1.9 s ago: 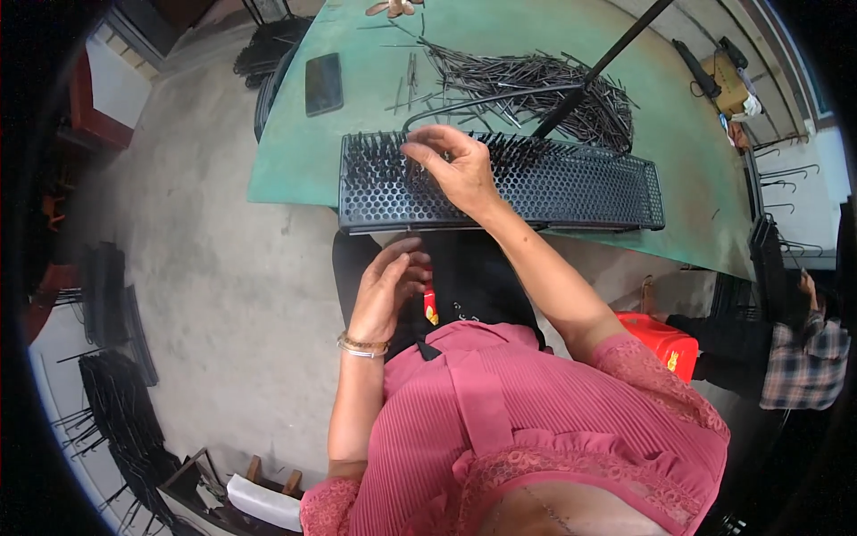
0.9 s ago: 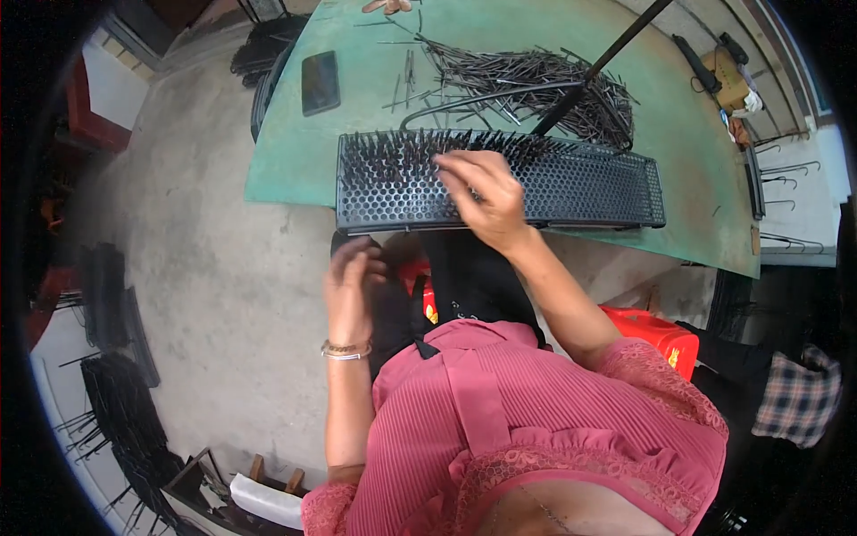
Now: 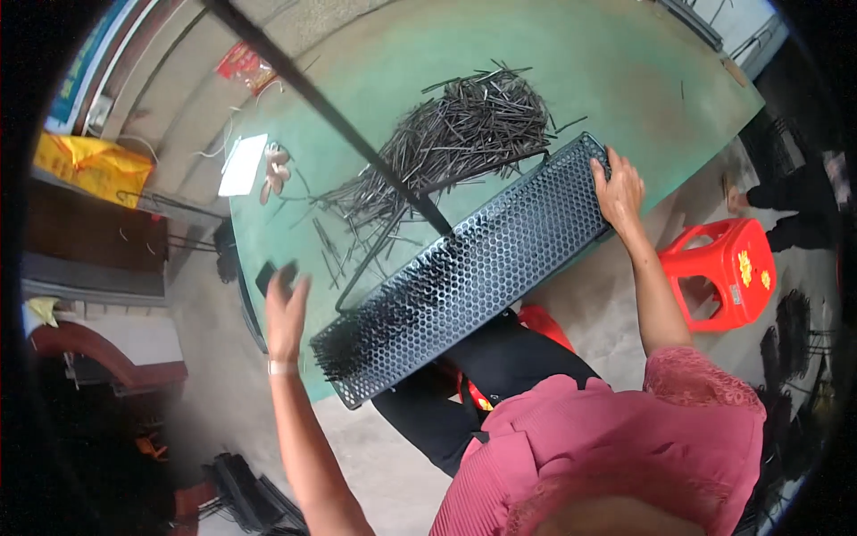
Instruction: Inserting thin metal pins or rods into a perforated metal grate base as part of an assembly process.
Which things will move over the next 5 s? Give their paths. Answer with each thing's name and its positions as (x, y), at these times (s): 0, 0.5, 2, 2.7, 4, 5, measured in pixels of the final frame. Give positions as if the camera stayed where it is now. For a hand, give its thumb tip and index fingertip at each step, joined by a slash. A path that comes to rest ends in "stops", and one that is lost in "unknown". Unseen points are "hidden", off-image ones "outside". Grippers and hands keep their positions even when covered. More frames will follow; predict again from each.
perforated metal grate rack with hook pole: (471, 275) (482, 262) (505, 253) (503, 254) (499, 254) (494, 256)
left hand: (302, 279)/(291, 267) (402, 195)/(366, 172) (365, 212)/(350, 193) (366, 213)/(350, 189) (357, 222)/(349, 193) (375, 219)/(360, 201)

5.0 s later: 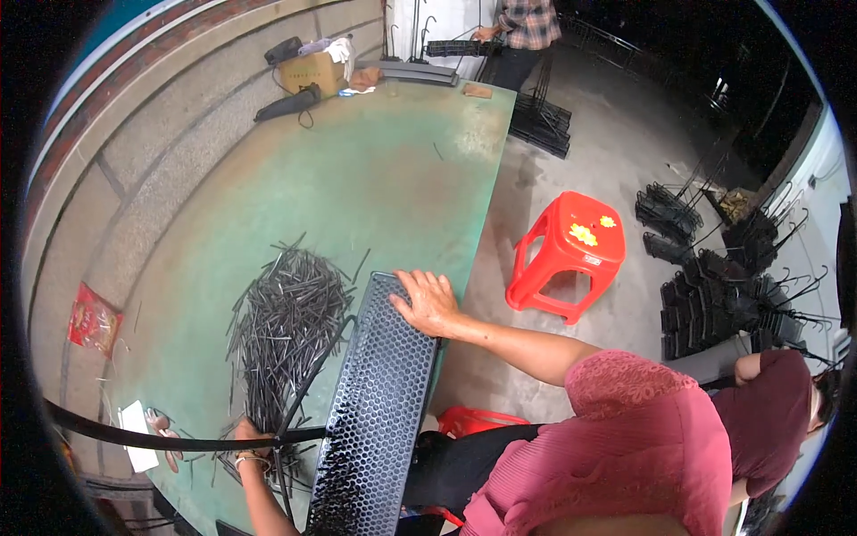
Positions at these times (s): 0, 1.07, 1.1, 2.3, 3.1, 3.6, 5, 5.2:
perforated metal grate rack with hook pole: (378, 418) (377, 426) (377, 422) (377, 417) (380, 417) (380, 420) (357, 433) (358, 429)
bundle of thin metal pins: hidden (230, 435) (225, 426) (237, 418) (248, 412) (225, 419) (199, 496) (208, 484)
left hand: (272, 436)/(251, 427) (239, 419)/(224, 418) (235, 418)/(220, 417) (240, 406)/(235, 412) (254, 409)/(237, 409) (215, 404)/(220, 406) (165, 478)/(164, 452) (170, 458)/(180, 450)
right hand: (395, 299)/(401, 272) (393, 296)/(399, 271) (392, 297)/(398, 271) (394, 295)/(399, 269) (394, 295)/(398, 269) (392, 294)/(396, 269) (370, 300)/(376, 277) (376, 297)/(381, 273)

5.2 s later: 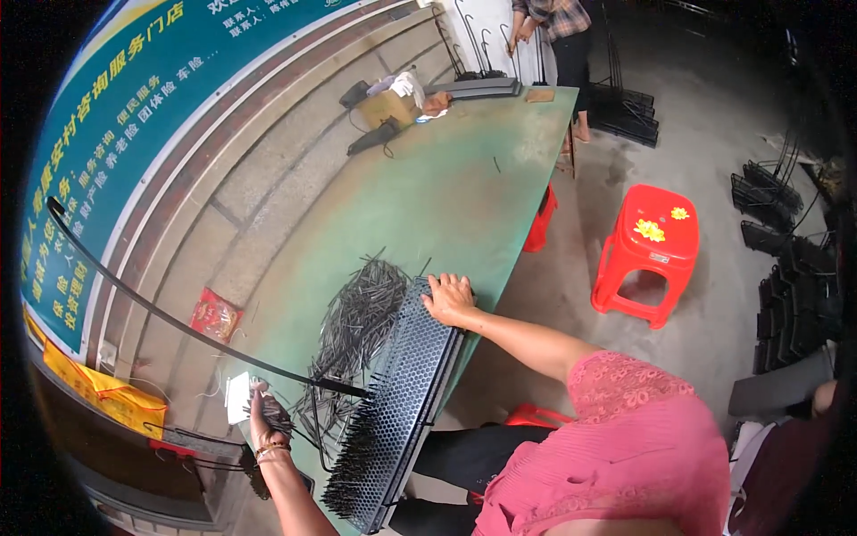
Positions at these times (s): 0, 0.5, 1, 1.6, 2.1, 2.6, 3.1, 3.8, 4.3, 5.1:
perforated metal grate rack with hook pole: (399, 398) (399, 398) (400, 398) (402, 397) (401, 397) (396, 404) (393, 421) (393, 426) (393, 426) (395, 403)
bundle of thin metal pins: (273, 414) (293, 424) (296, 425) (297, 424) (297, 429) (294, 436) (266, 440) (295, 442) (290, 439) (333, 502)
left hand: (252, 392)/(261, 389) (276, 404)/(278, 408) (279, 407)/(280, 414) (286, 411)/(287, 413) (280, 413)/(284, 414) (278, 421)/(281, 422) (274, 430)/(265, 432) (301, 436)/(298, 435) (286, 428)/(293, 429) (324, 499)/(330, 492)

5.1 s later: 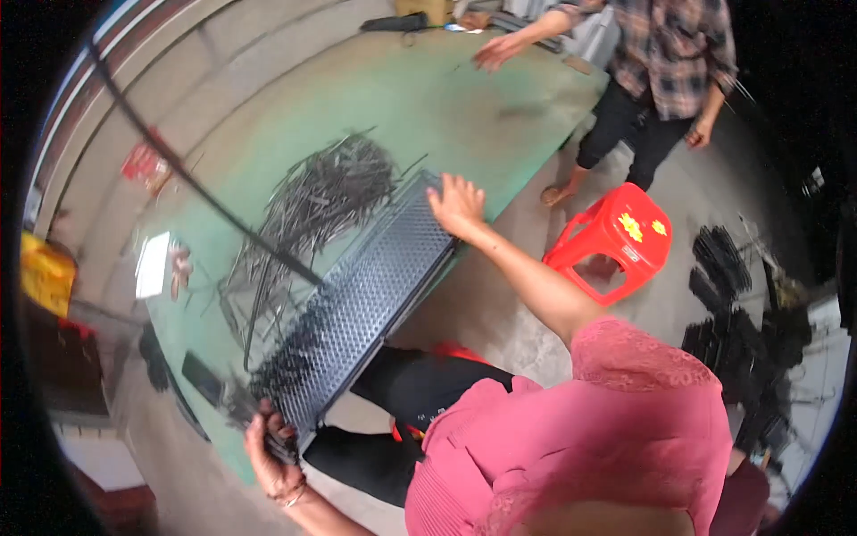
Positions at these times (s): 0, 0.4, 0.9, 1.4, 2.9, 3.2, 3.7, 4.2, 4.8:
bundle of thin metal pins: (262, 422) (323, 402) (319, 415) (314, 422) (334, 424) (320, 425) (315, 412) (324, 395) (338, 431)
loose pile of thin metal pins: (321, 201) (321, 201) (321, 201) (315, 216) (316, 209) (309, 220) (318, 239) (313, 238) (300, 240)
left hand: (252, 419)/(258, 408) (338, 404)/(331, 389) (333, 417)/(322, 403) (327, 420)/(316, 411) (341, 424)/(328, 410) (336, 422)/(324, 408) (335, 411)/(336, 404) (341, 396)/(334, 386) (342, 424)/(338, 412)
right hand: (431, 193)/(446, 177) (442, 195)/(459, 179) (420, 161)/(434, 162) (354, 196)/(361, 197) (353, 188)/(362, 192) (337, 171)/(343, 173) (307, 165)/(299, 163) (298, 192)/(303, 192) (338, 196)/(351, 196)

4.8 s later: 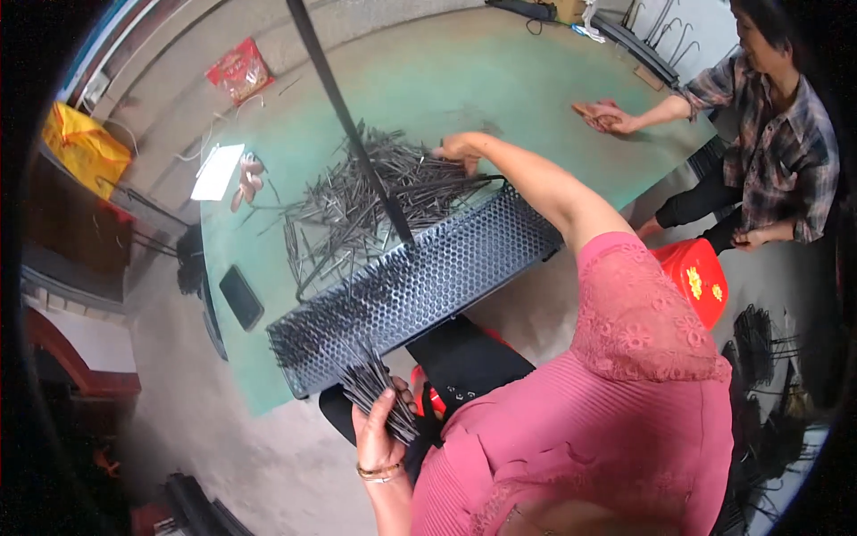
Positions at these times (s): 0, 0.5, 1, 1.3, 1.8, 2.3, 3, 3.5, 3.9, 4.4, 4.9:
bundle of thin metal pins: (380, 395) (385, 379) (406, 388) (412, 379) (409, 387) (407, 384) (417, 353) (419, 357) (426, 350) stops
left hand: (389, 390)/(386, 375) (399, 375)/(402, 362) (426, 384)/(423, 371) (430, 375)/(426, 362) (425, 380)/(424, 371) (424, 381)/(419, 370) (435, 353)/(438, 342) (433, 356)/(435, 346) (444, 350)/(445, 339) (445, 355)/(444, 343) (452, 352)/(450, 343)
right hand: (438, 157)/(449, 161) (447, 128)/(445, 125) (392, 346)/(391, 346) (405, 332)/(409, 334) (382, 279)/(402, 282) (352, 248)/(371, 247) (458, 224)/(454, 207) (418, 238)/(411, 223) (414, 242)/(409, 232) (415, 244)/(408, 233) (416, 292)/(415, 285)

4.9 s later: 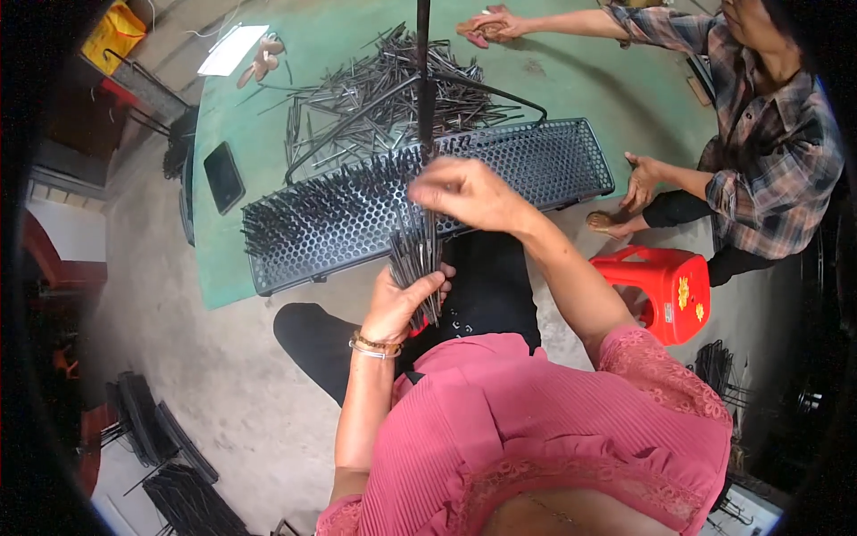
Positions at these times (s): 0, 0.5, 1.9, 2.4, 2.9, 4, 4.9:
bundle of thin metal pins: (418, 269) (424, 274) (433, 266) (425, 261) (439, 259) (425, 262) (425, 264)
left hand: (441, 274)/(441, 264) (446, 282)/(446, 267) (447, 265)/(453, 255) (443, 260)/(448, 249) (458, 258)/(461, 247) (445, 258)/(449, 246) (443, 262)/(447, 251)
right hand: (420, 196)/(418, 190) (446, 174)/(439, 174) (440, 146)/(435, 129) (451, 173)/(449, 170) (480, 127)/(487, 98) (445, 214)/(441, 215) (426, 142)/(422, 130)

